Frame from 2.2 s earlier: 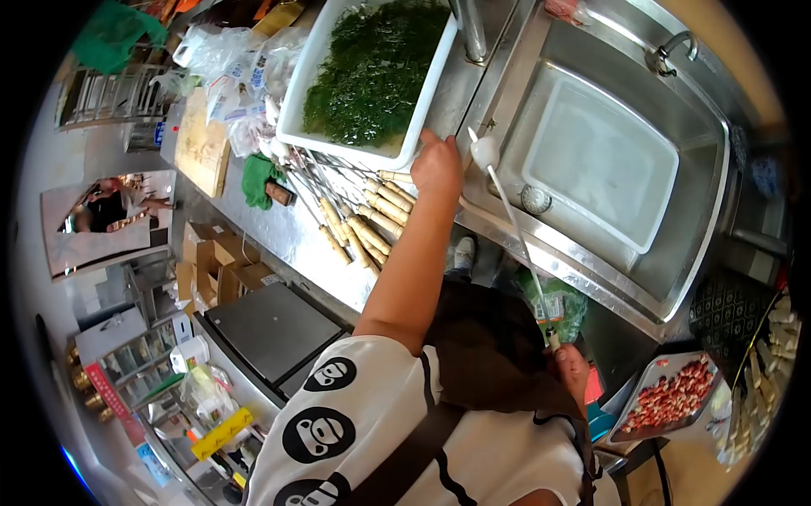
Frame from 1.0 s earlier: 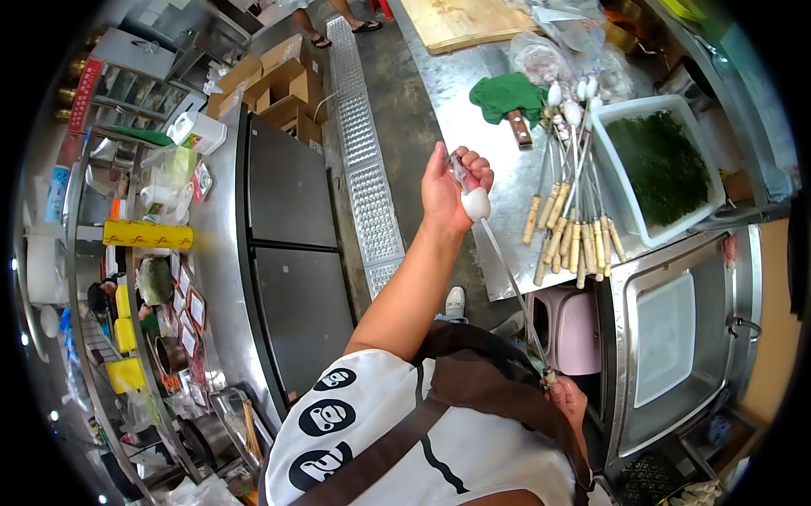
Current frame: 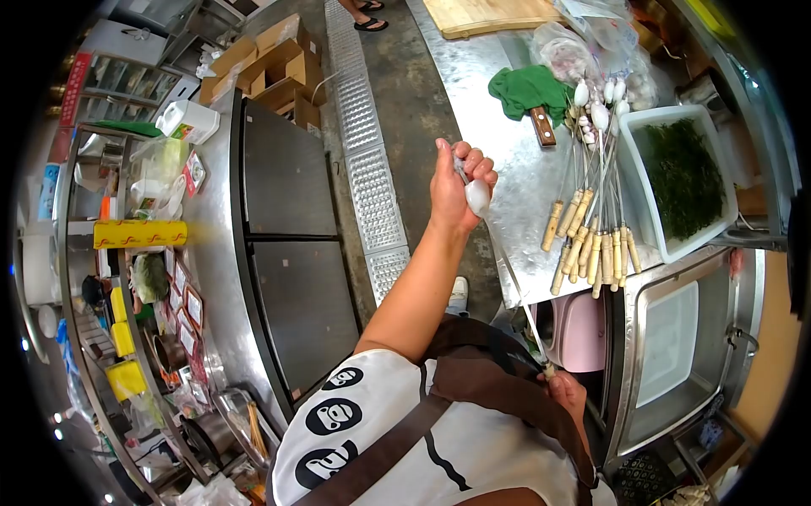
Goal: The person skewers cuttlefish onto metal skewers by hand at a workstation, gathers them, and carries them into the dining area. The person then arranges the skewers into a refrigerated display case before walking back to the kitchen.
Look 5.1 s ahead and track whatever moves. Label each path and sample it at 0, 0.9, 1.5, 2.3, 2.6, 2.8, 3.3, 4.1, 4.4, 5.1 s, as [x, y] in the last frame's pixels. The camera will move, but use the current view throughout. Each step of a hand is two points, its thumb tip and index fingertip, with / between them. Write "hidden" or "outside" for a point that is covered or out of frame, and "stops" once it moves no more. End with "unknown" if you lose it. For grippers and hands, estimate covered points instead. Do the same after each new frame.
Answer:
metal skewer with a white cuttlefish: [503, 257] [513, 268] [510, 274] hidden hidden hidden hidden hidden hidden hidden
metal skewer with a white cuttlefish: hidden hidden hidden hidden hidden hidden hidden [553, 117] [524, 112] [454, 127]
bunch of white cuttlefish skewers: [585, 183] [585, 183] [585, 183] [590, 176] [585, 166] [580, 164] [565, 157] stops
left hand: [438, 138]/[460, 157] [446, 148]/[475, 167] [447, 153]/[475, 172] [598, 176]/[566, 166] [605, 181]/[569, 167] [599, 170]/[579, 171] [576, 155]/[571, 163] [553, 51]/[532, 42] [508, 42]/[512, 34] [407, 34]/[429, 30]
right hand: [553, 377]/[541, 378] [553, 380]/[539, 385] [545, 378]/[531, 381] [609, 222]/[617, 218] [590, 197]/[617, 183] [578, 194]/[603, 174] [563, 196]/[582, 169] [550, 213]/[566, 192] [536, 217]/[547, 200] [480, 234]/[484, 218]

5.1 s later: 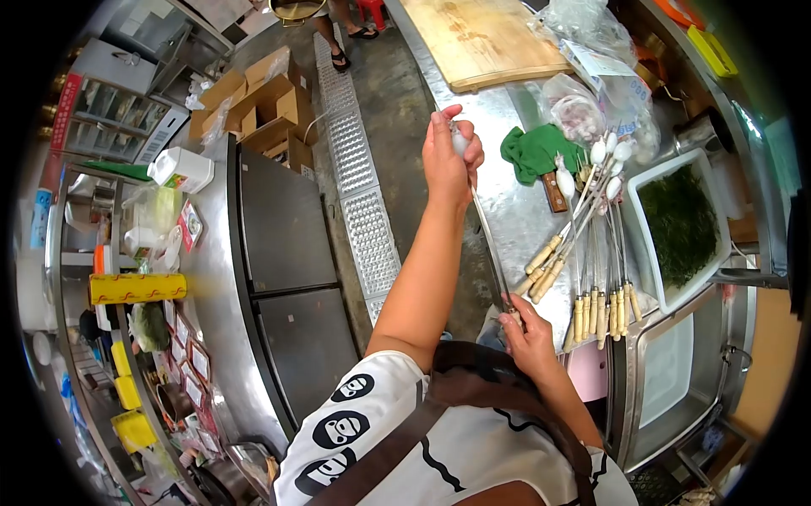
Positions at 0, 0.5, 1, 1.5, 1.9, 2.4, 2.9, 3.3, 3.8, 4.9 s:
metal skewer with a white cuttlefish: [483, 221] [446, 231] [430, 233] [439, 244] [452, 251] [449, 261] [453, 258] [445, 256] [447, 255] [465, 251]
left hand: [436, 115]/[456, 108] [380, 137]/[392, 132] [362, 146]/[378, 148] [381, 153]/[394, 161] unknown
right hand: [504, 320]/[506, 301] [494, 339]/[493, 321] [484, 335]/[481, 318] [491, 338]/[483, 325] [491, 343]/[483, 331] [488, 346]/[479, 333] [494, 345]/[486, 330] [490, 345]/[482, 331] [496, 348]/[488, 333] [508, 343]/[500, 329]

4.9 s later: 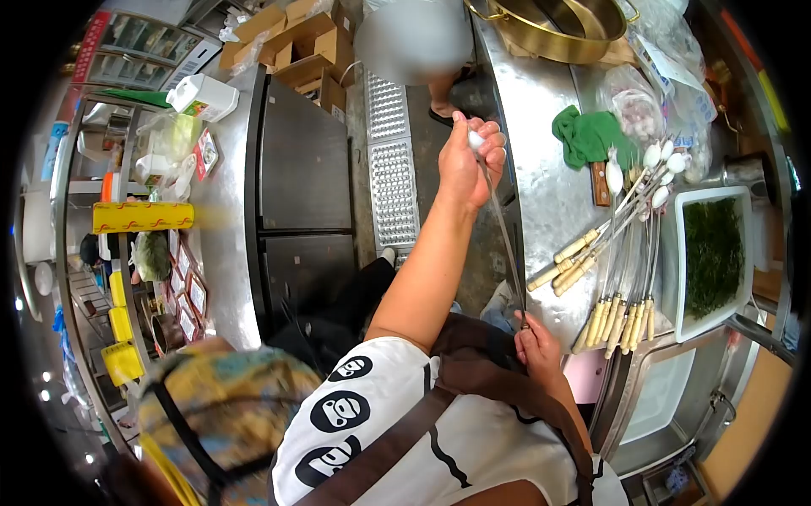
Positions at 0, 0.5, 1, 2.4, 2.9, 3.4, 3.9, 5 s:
metal skewer with a white cuttlefish: [501, 225] [502, 224] [498, 219] [485, 213] [476, 209] [471, 206] [473, 211] [467, 220]
left hand: [455, 111]/[473, 128] [455, 120]/[468, 115] [459, 137]/[474, 129] [424, 107]/[436, 98] [409, 97]/[422, 82] [412, 93]/[417, 94] [410, 99]/[422, 107] [394, 113]/[414, 118]

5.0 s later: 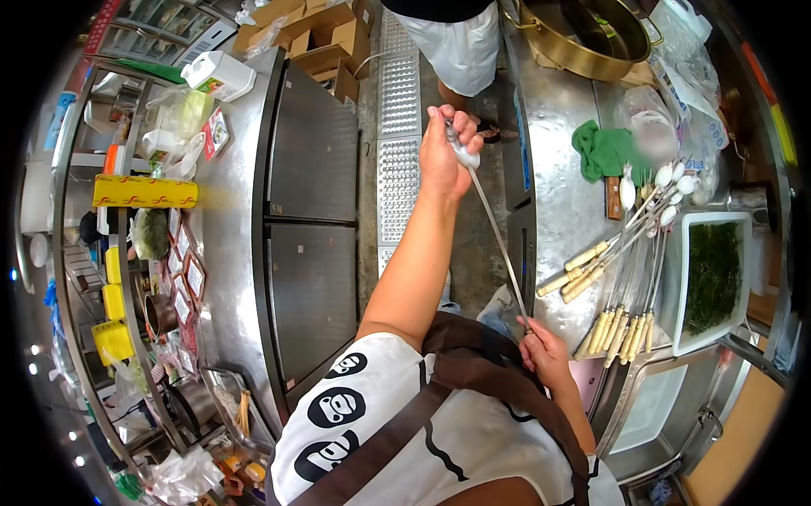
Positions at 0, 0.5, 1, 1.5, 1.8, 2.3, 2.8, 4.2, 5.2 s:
metal skewer with a white cuttlefish: [492, 221] [493, 222] [497, 221] [506, 224] [596, 231] hidden hidden hidden hidden
bunch of white cuttlefish skewers: [623, 231] [623, 231] [623, 231] [623, 231] [623, 231] [633, 236] [616, 238] [578, 235] [611, 265]
bunch of red-and-white seafood skewers: [635, 285] [635, 285] [635, 285] [635, 285] [635, 285] [635, 285] [635, 285] [625, 278] [637, 268]
left hand: [430, 108]/[449, 115] [434, 109]/[452, 119] [444, 111]/[461, 122] [466, 116]/[479, 130] [553, 156]/[558, 156] [645, 267]/[612, 246] [637, 243]/[633, 241] [590, 271]/[595, 268] [621, 291]/[622, 292]
right hand: [527, 338]/[519, 320] [532, 334]/[522, 318] [529, 333]/[520, 315] [525, 321]/[517, 303] [579, 316]/[580, 302] [623, 277]/[640, 270] [648, 295]/[668, 285] [638, 264]/[645, 267] [638, 271]/[643, 265]

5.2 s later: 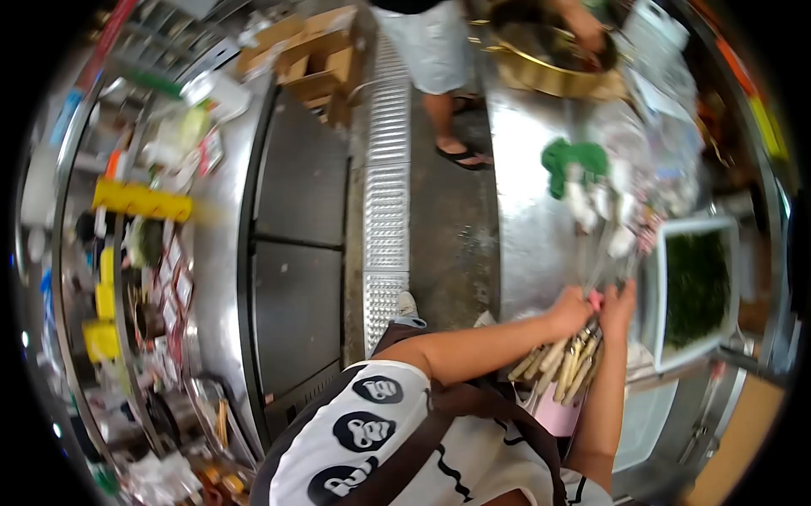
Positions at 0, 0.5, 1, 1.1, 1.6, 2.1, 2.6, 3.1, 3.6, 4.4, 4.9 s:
bunch of white cuttlefish skewers: [583, 281] [310, 206] [267, 263] [258, 265] [272, 100] [296, 21] outside outside outside outside outside
bunch of red-and-white seafood skewers: [615, 285] [490, 265] [341, 56] [337, 36] outside outside outside outside outside outside outside
left hand: [594, 306]/[594, 307] [289, 229]/[295, 219] [260, 272]/[264, 267] [261, 246]/[265, 246] [281, 106]/[283, 112] [308, 10]/[308, 14] outside outside outside outside outside
right hand: [613, 286]/[618, 279] [457, 267]/[465, 250] [316, 41]/[317, 46] [313, 24]/[314, 27] outside outside outside outside outside outside outside

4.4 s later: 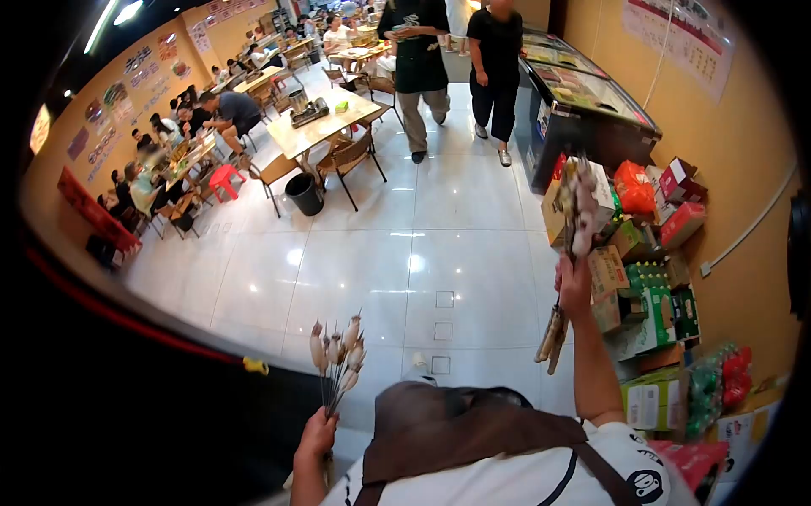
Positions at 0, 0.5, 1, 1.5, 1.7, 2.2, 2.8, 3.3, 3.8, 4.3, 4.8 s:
bunch of white cuttlefish skewers: [329, 402] [382, 267] [401, 141] [412, 83] [415, 69] [428, 47] [432, 35] [417, 23] [402, 18] [403, 6] [411, 2]
bunch of red-and-white seafood skewers: [568, 263] [493, 146] [455, 74] [459, 48] [459, 43] [459, 32] [452, 26] [438, 18] [421, 15] [423, 9] [426, 4]
left hand: [336, 416]/[334, 421] [395, 263]/[393, 269] [422, 139]/[422, 145] [421, 78]/[421, 81] [424, 66]/[424, 69] [429, 47]/[429, 49] [433, 35]/[433, 37] [419, 23]/[419, 24] [405, 18]/[405, 18] [405, 6]/[405, 7] [412, 2]/[413, 3]
right hand: [563, 256]/[561, 254] [485, 144]/[486, 147] [450, 70]/[452, 72] [455, 46]/[456, 48] [456, 42]/[457, 43] [457, 32]/[458, 32] [449, 26]/[450, 26] [436, 19]/[437, 19] [419, 15]/[420, 15] [422, 8]/[422, 9] [425, 4]/[425, 4]

